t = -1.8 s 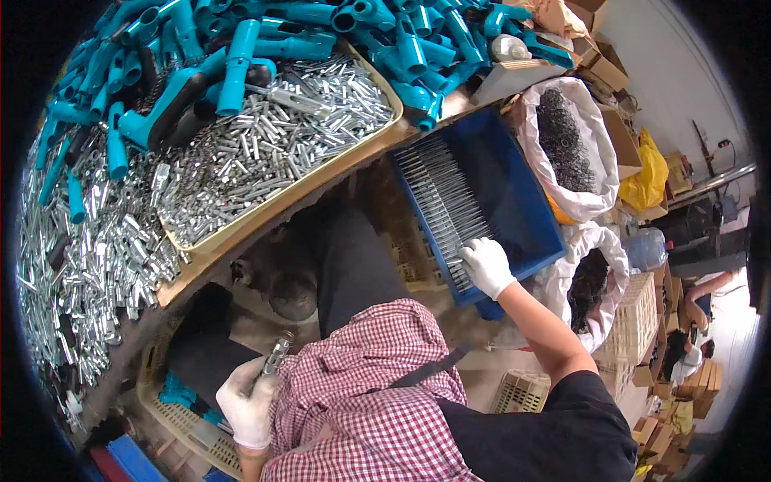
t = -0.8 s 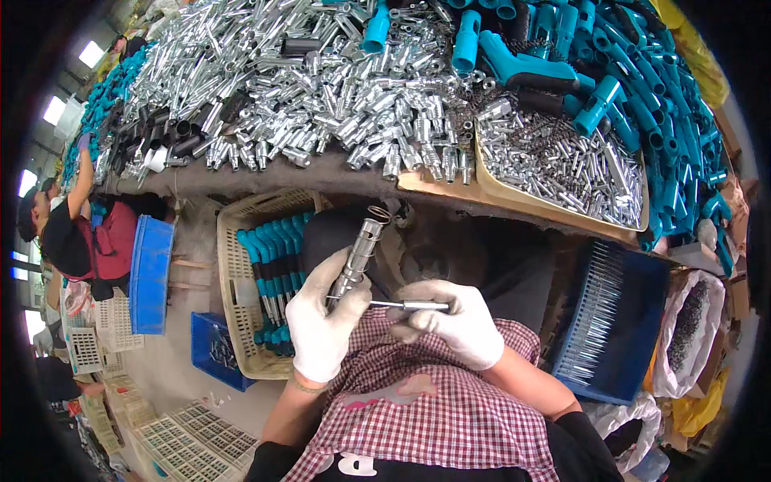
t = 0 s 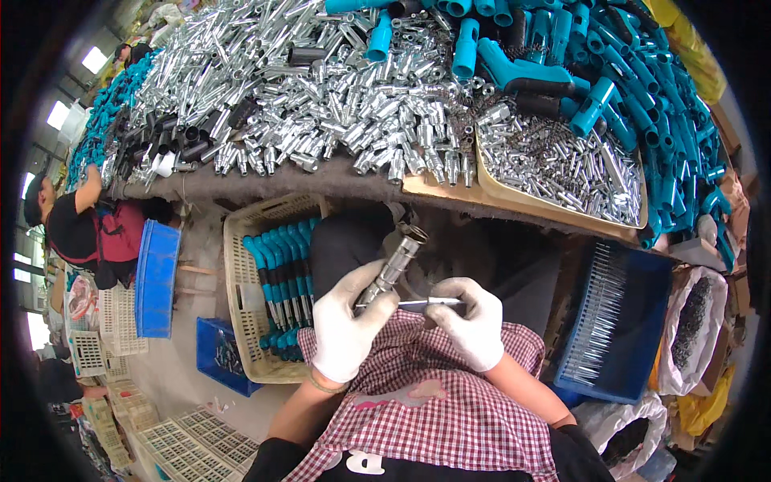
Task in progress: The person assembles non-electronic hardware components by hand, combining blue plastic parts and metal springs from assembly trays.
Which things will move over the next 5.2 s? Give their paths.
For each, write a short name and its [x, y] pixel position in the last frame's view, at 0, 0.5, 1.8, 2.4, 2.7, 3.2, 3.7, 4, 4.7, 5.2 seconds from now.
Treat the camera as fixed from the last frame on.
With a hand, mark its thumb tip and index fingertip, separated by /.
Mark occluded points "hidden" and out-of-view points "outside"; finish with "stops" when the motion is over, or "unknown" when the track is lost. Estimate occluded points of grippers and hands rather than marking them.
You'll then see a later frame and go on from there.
metal barrel tube: [390, 271] [387, 317] [426, 331] [418, 318] [413, 305] [419, 303] [419, 314] [411, 325] [394, 353] [402, 340]
thin metal rod: [416, 302] [492, 290] hidden hidden hidden hidden hidden hidden hidden hidden
teal slotted plastic sleeve: [593, 107] [593, 107] [593, 107] [593, 107] [593, 107] [619, 112] [510, 286] [483, 308] [441, 345] [450, 339]
left hand: [388, 295]/[382, 265] [389, 332]/[381, 306] [418, 349]/[421, 319] [422, 331]/[427, 307] [415, 321]/[414, 299] [418, 320]/[412, 297] [419, 330]/[418, 303] [421, 340]/[422, 312] [424, 370]/[433, 329] [425, 362]/[434, 325]
right hand: [428, 310]/[430, 296] [517, 294]/[516, 283] [462, 313]/[433, 304] [461, 310]/[434, 286] [550, 199]/[545, 180] [615, 119]/[617, 96] [528, 285]/[509, 273] [530, 296]/[488, 298] [450, 354]/[444, 331] [453, 359]/[447, 320]

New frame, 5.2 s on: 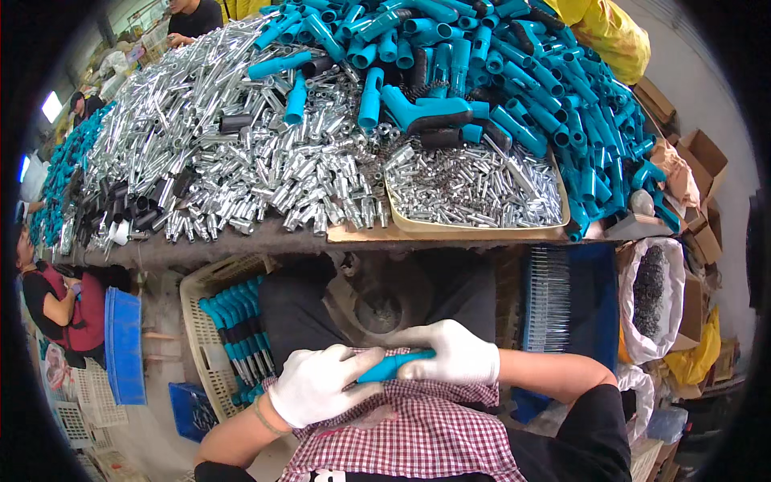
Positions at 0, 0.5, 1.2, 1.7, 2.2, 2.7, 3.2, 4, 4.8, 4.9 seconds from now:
metal barrel tube: [350, 373] [355, 360] [362, 363] [360, 377] [398, 335] [379, 331] [365, 338] [380, 345] hidden hidden
teal slotted plastic sleeve: [393, 365] [406, 351] [415, 350] [402, 365] [388, 340] [372, 334] [356, 342] [368, 348] [358, 355] [355, 355]
left hand: [375, 389]/[375, 355] [370, 379]/[366, 343] [377, 381]/[374, 343] [390, 395]/[390, 354] [386, 370]/[383, 329] [368, 366]/[364, 324] [356, 370]/[351, 332] [365, 372]/[361, 338] stops
right hand: [398, 382]/[390, 349] [414, 356]/[417, 341] [424, 364]/[422, 336] [409, 376]/[396, 335] [387, 288]/[384, 269] [405, 183]/[406, 181] [414, 209]/[416, 200] [398, 327]/[395, 323] [380, 347]/[381, 338] [378, 355]/[381, 344]

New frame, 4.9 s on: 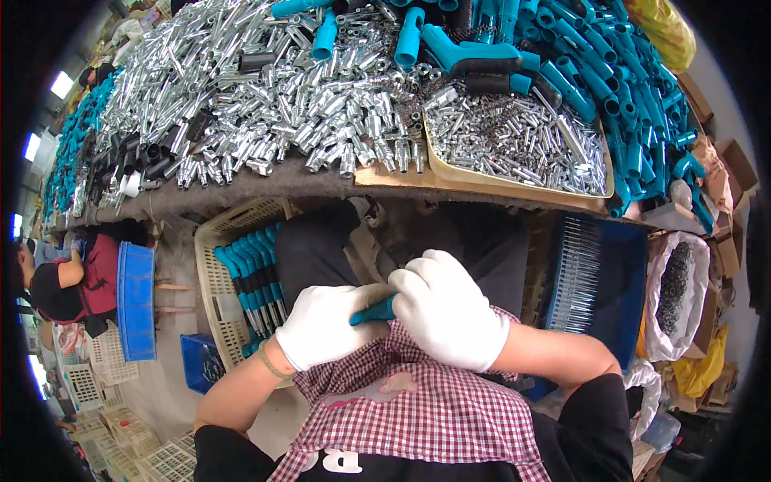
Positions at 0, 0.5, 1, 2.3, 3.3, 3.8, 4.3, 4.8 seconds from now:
teal slotted plastic sleeve: [377, 312] [388, 325] [414, 292] [412, 296] [405, 279] [393, 276] [377, 233] [389, 245]
left hand: [385, 330]/[387, 294] [392, 344]/[396, 310] [394, 319]/[396, 280] [383, 320]/[387, 266] [390, 306]/[390, 270] [380, 308]/[377, 269] [369, 274]/[362, 243] [378, 271]/[379, 241]
right hand: [402, 315]/[406, 302] [409, 333]/[416, 308] [463, 146]/[457, 135] [405, 275]/[411, 261] [464, 160]/[463, 151] [467, 149]/[472, 144] [379, 263]/[399, 247] [384, 258]/[400, 233]

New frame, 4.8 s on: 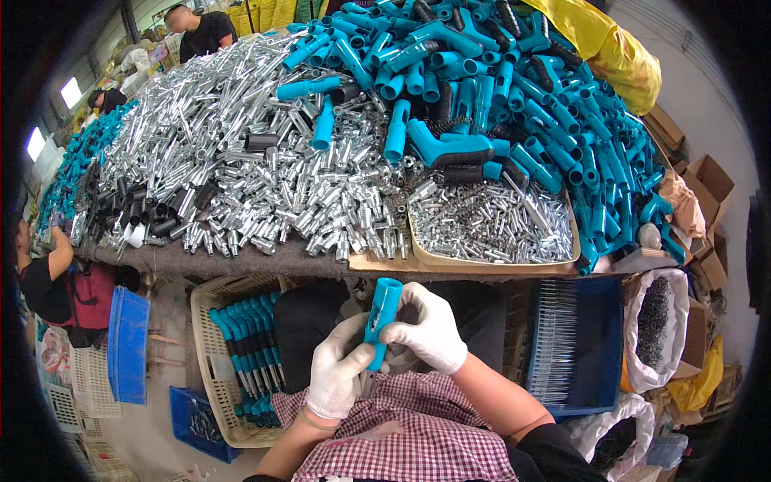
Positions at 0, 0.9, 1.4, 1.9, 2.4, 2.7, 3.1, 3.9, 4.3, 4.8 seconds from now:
teal slotted plastic sleeve: [381, 321] [374, 321] [385, 352] [401, 344] [381, 349] [359, 365] [351, 365] [330, 370] [325, 390] [318, 417]
black grip sleeve: [463, 175] [463, 165] [403, 314] [410, 338] [391, 342] [389, 349] [379, 344] [357, 348] [358, 388] [363, 403]
teal pistol-grip handle: [445, 148] [437, 154] [459, 168] [459, 168] [459, 168] [459, 168] [446, 164] [439, 291] [426, 372] [422, 370]
dark coil spring: hidden hidden hidden hidden hidden hidden [413, 317] [387, 324] hidden hidden
left hand: [372, 343]/[371, 317] [364, 338]/[371, 315] [384, 343]/[392, 326] [417, 362]/[403, 324] [397, 372]/[381, 321] [392, 378]/[381, 329] [394, 376]/[370, 322] [370, 377]/[342, 329] [358, 412]/[359, 367] [348, 415]/[368, 401]
right hand: [377, 332]/[390, 310] [460, 181]/[463, 151] [413, 324]/[406, 277] [506, 247]/[504, 233] [433, 323]/[426, 316] [420, 334]/[404, 316] [456, 176]/[471, 156] [449, 310]/[459, 271] [428, 394]/[398, 357] [427, 390]/[403, 394]

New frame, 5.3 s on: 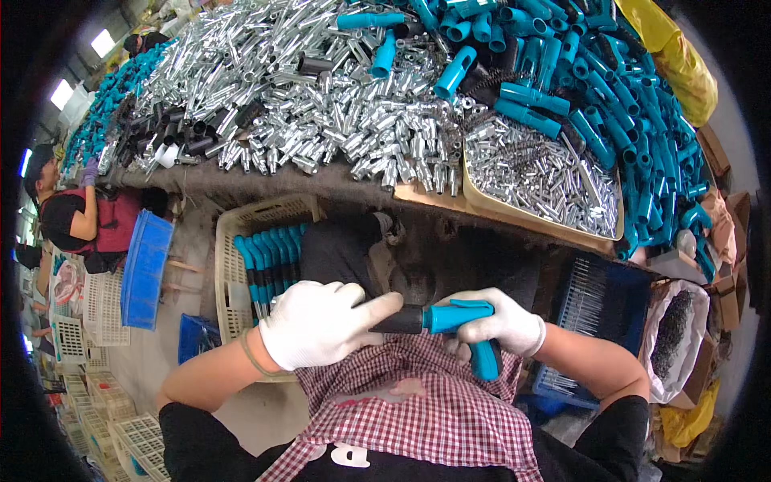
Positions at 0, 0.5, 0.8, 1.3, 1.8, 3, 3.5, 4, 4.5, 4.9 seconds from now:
metal barrel tube: hidden hidden hidden hidden hidden hidden [426, 241] [397, 250] [391, 263] [405, 258]
teal slotted plastic sleeve: [351, 340] [366, 330] [355, 314] hidden hidden [374, 327] [435, 276] [414, 281] [410, 291] [425, 283]
black grip sleeve: [399, 319] [398, 325] [387, 301] [358, 284] [366, 298] [397, 327] hidden hidden hidden hidden
teal pistol-grip handle: [470, 323] [475, 313] [451, 293] [414, 259] [429, 283] [449, 319] [449, 327] [444, 337] [444, 345] [466, 337]
left hand: [371, 345]/[383, 299] [384, 350]/[382, 310] [378, 337]/[375, 300] [370, 315]/[367, 296] [384, 312]/[379, 292] [373, 323]/[371, 315] [348, 127]/[346, 116] [351, 121]/[352, 106] [351, 125]/[350, 105] [355, 198]/[350, 194]
right hand: [458, 341]/[431, 309] [524, 273]/[497, 241] [505, 285]/[481, 258] [462, 318]/[443, 281] [487, 291]/[462, 281] [444, 274]/[447, 274] [422, 287]/[416, 268] [404, 295]/[396, 262] [397, 305]/[395, 268] [406, 297]/[409, 248]

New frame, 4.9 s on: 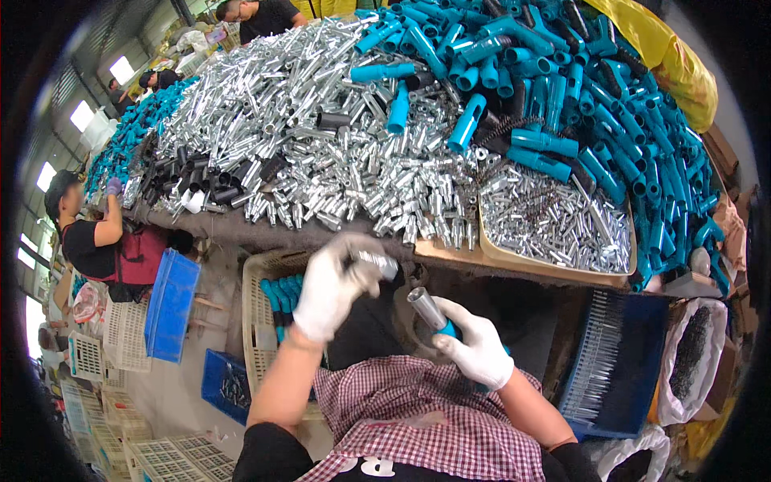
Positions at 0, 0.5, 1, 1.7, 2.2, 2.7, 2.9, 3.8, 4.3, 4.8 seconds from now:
metal barrel tube: [426, 308] [413, 341] [422, 363] [414, 349] [415, 350] [419, 353] [423, 357] [427, 369] [419, 337] [415, 334]
teal slotted plastic sleeve: [446, 331] [441, 354] [452, 369] [443, 359] [443, 361] [448, 361] [452, 362] [460, 379] [447, 348] hidden
teal pistol-grip handle: [484, 381] [526, 359] [526, 361] [531, 355] [531, 355] [533, 355] [523, 355] [532, 350] [537, 347] [543, 351]
metal nozzle tip: [375, 263] [374, 325] [398, 362] [381, 340] [380, 343] [384, 346] [387, 349] [400, 365] [386, 326] [387, 326]
left hand: [378, 259]/[373, 250] [395, 330]/[377, 322] [401, 368]/[398, 347] [392, 349]/[385, 331] [397, 348]/[387, 332] [400, 354]/[390, 335] [393, 364]/[396, 347] [404, 386]/[408, 359] [396, 321]/[389, 322] [392, 323]/[392, 322]
right hand: [428, 345]/[430, 298] [432, 366]/[428, 322] [432, 384]/[427, 346] [425, 366]/[426, 337] [425, 371]/[426, 337] [428, 371]/[429, 337] [428, 377]/[425, 343] [441, 385]/[422, 372] [430, 356]/[432, 327] [428, 354]/[434, 325]

